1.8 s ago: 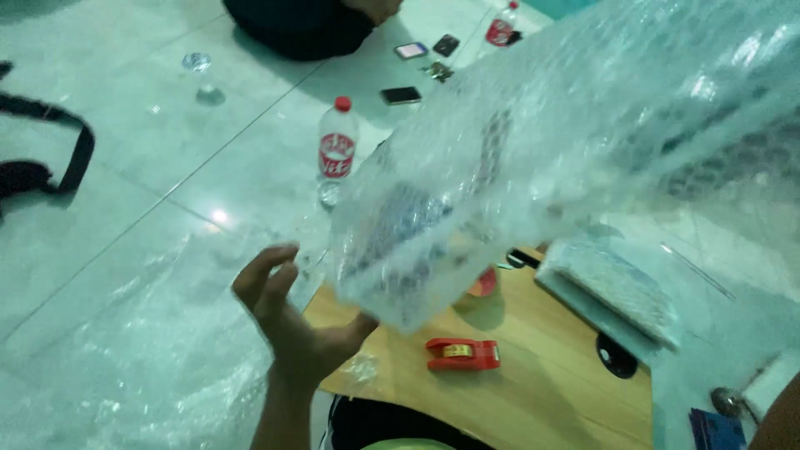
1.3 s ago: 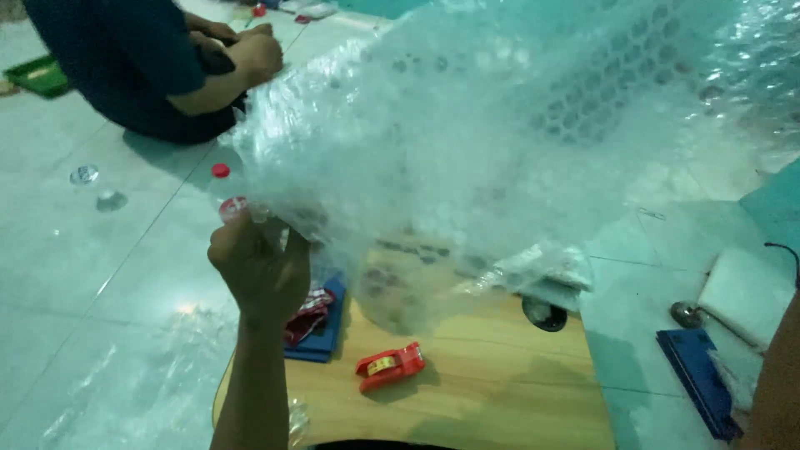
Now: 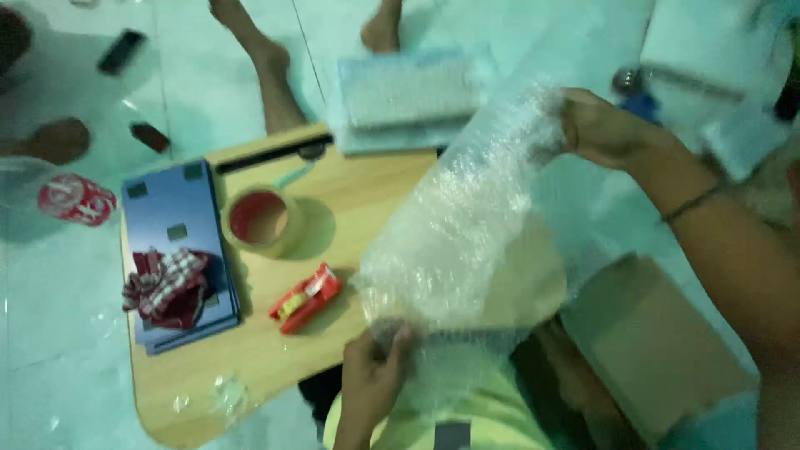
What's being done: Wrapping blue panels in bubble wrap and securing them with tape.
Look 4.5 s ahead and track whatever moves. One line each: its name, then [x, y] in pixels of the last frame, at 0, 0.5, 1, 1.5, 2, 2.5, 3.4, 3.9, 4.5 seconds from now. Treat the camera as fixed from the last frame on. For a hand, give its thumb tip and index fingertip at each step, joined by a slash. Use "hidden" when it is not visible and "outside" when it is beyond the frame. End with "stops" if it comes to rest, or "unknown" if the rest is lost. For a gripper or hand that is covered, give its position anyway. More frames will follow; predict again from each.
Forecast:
loose bubble wrap sheet: [469, 238] [485, 258] [485, 258] [503, 260] [504, 268] [500, 274] [500, 276] [507, 275] [504, 283]
left hand: [406, 340]/[412, 340] [396, 347]/[380, 322] [417, 327]/[372, 296] [439, 210]/[437, 204] [407, 230]/[425, 206] [425, 250]/[451, 235] [427, 244]/[429, 237] [430, 228]/[432, 237] [425, 227]/[430, 228]
right hand: [549, 121]/[532, 112] [515, 171]/[524, 123] [465, 203]/[467, 178] [441, 211]/[444, 196] [444, 219]/[449, 216] [442, 227]/[453, 223] [437, 236]/[444, 234] [442, 233]/[443, 231] [443, 231]/[444, 224]

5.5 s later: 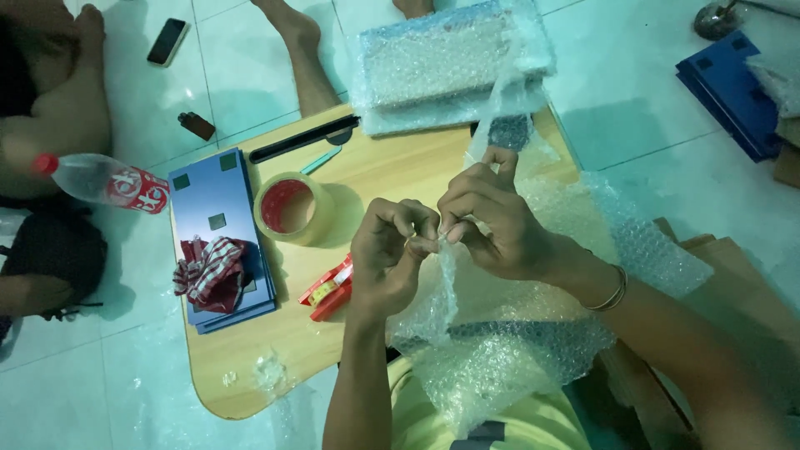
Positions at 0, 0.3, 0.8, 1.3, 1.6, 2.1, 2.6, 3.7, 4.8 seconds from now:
loose bubble wrap sheet: [512, 294] [512, 295] [514, 287] [508, 271] [525, 250] [526, 250] [524, 270] [524, 288] [523, 285]
left hand: [432, 233]/[417, 234] [426, 244]/[425, 208] [421, 241]/[421, 252] [396, 226]/[408, 233] [404, 235]/[415, 237] [417, 244]/[422, 245] [421, 233]/[422, 239] [434, 240]/[415, 204] [428, 240]/[430, 266]
right hand: [442, 240]/[444, 230] [440, 239]/[443, 233] [433, 238]/[436, 222] [427, 296]/[462, 261] [430, 274]/[434, 233] [439, 260]/[436, 239] [440, 234]/[439, 235] [452, 229]/[446, 236] [459, 225]/[452, 241]

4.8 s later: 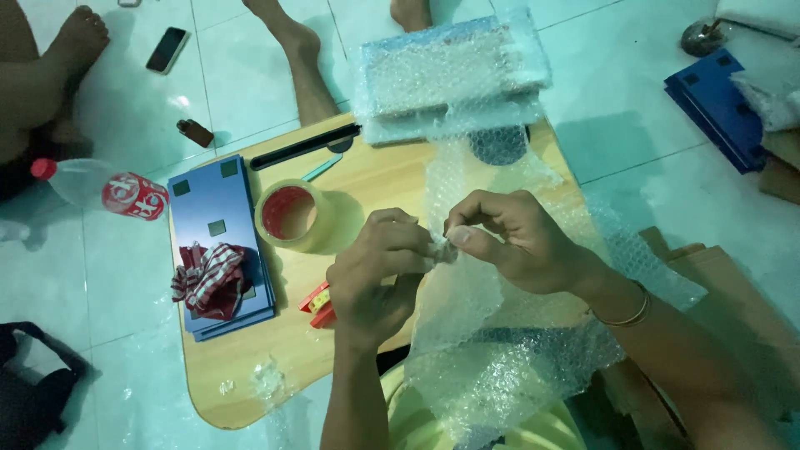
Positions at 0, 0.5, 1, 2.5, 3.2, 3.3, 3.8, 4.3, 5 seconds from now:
loose bubble wrap sheet: [525, 288] [526, 287] [528, 292] [546, 279] [546, 285] [548, 284] [525, 297] [520, 297] [514, 269]
left hand: [431, 241]/[433, 267] [431, 248]/[428, 282] [430, 257]/[442, 252] [430, 254]/[425, 266] [328, 239]/[318, 243] [330, 279]/[319, 287] [258, 387]/[252, 383] [309, 380]/[296, 364] [374, 264]/[357, 230]
right hand: [461, 228]/[455, 243] [463, 225]/[456, 243] [468, 242]/[473, 261] [456, 273]/[458, 271] [480, 262]/[495, 266] [483, 237]/[498, 233] [498, 239]/[509, 230] [486, 257]/[494, 248] [428, 314]/[429, 295]

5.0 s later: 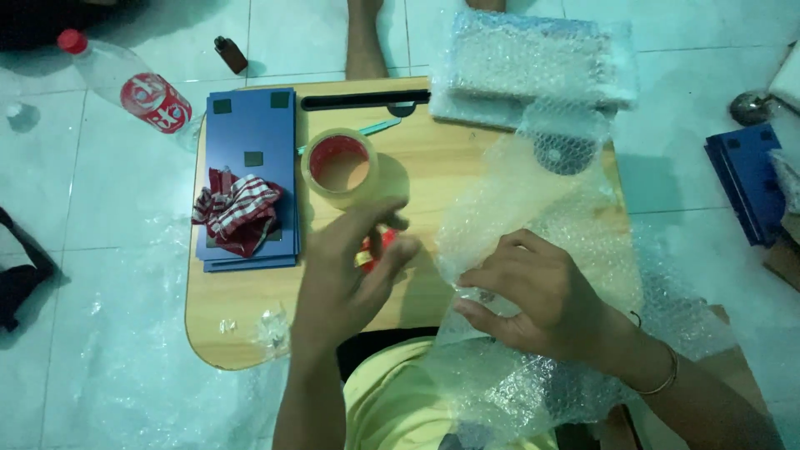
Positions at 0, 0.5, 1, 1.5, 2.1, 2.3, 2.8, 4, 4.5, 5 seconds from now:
loose bubble wrap sheet: [556, 275] [545, 281] [557, 300] [538, 299] [542, 298] [543, 295] [535, 292] [535, 305] [543, 299] [531, 289]
left hand: [416, 245]/[404, 207] [439, 209]/[429, 211] [442, 222]/[435, 216] [443, 205]/[424, 204] [441, 220]/[441, 224] [454, 234]/[451, 236] [320, 287]/[311, 278] [337, 249]/[320, 227] [463, 211]/[489, 175] [452, 189]/[482, 172]
right hand: [458, 305]/[464, 286] [512, 366]/[483, 258] [467, 213]/[441, 182] [442, 215]/[445, 211] [456, 202]/[445, 216] [455, 208]/[455, 224] [492, 187]/[489, 182] [463, 242]/[452, 236] [463, 248]/[472, 248] [489, 178]/[482, 152]

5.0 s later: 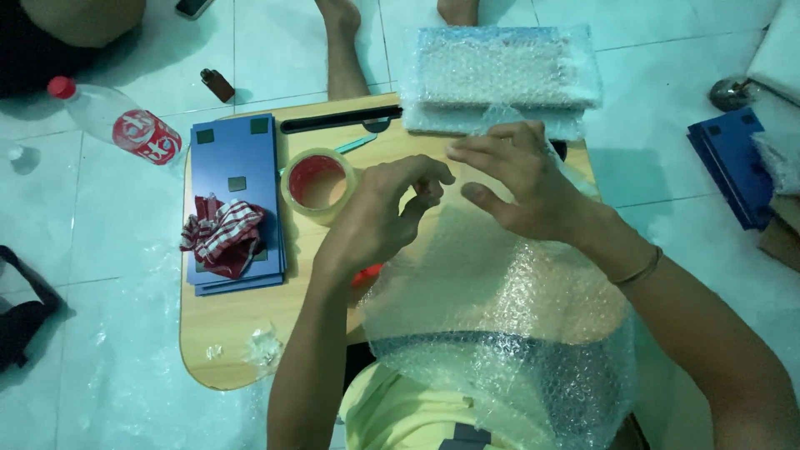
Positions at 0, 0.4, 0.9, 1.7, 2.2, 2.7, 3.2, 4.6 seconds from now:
loose bubble wrap sheet: [506, 294] [502, 294] [507, 297] [515, 298] [521, 297] [522, 301] [515, 314] [517, 304]
left hand: [425, 198]/[452, 181] [426, 192]/[438, 190] [429, 188]/[440, 189] [429, 197]/[426, 204] [298, 324]/[297, 270] [278, 331]/[267, 302] [255, 319]/[238, 303] [445, 280]/[445, 276]
right hand: [460, 185]/[453, 160] [449, 180]/[464, 184] [447, 188]/[462, 186] [447, 187]/[480, 198] [494, 187]/[501, 177] [501, 200]/[513, 197] [502, 202]/[517, 197] [493, 164]/[497, 159]

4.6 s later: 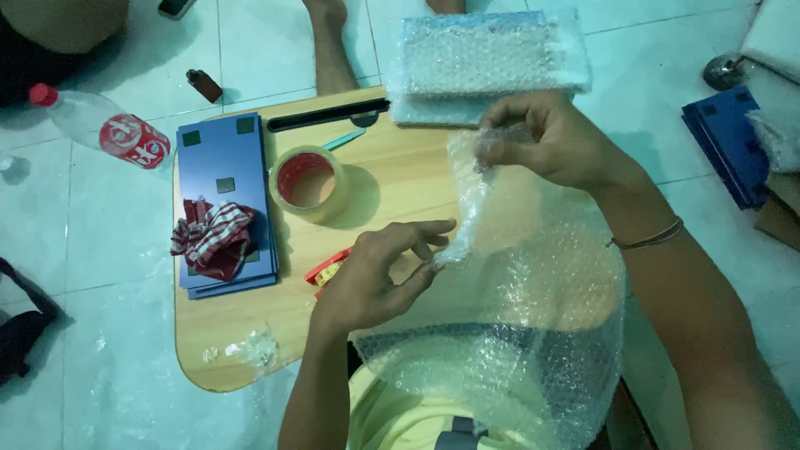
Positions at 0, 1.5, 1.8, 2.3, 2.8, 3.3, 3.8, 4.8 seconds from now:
loose bubble wrap sheet: [506, 288] [503, 310] [506, 315] [512, 308] [514, 306] [515, 301] [508, 313] [511, 321]
left hand: [435, 270]/[434, 266] [462, 253]/[447, 201] [456, 262]/[443, 207] [447, 241]/[445, 223] [456, 231]/[455, 226] [466, 225]/[469, 224] [478, 225]/[457, 199] [464, 254]/[461, 253]
right hand: [474, 153]/[478, 148] [479, 255]/[485, 204] [460, 269]/[484, 213] [472, 233]/[486, 221] [465, 240]/[485, 222] [483, 217]/[488, 216] [500, 229]/[492, 232] [485, 210]/[476, 227]

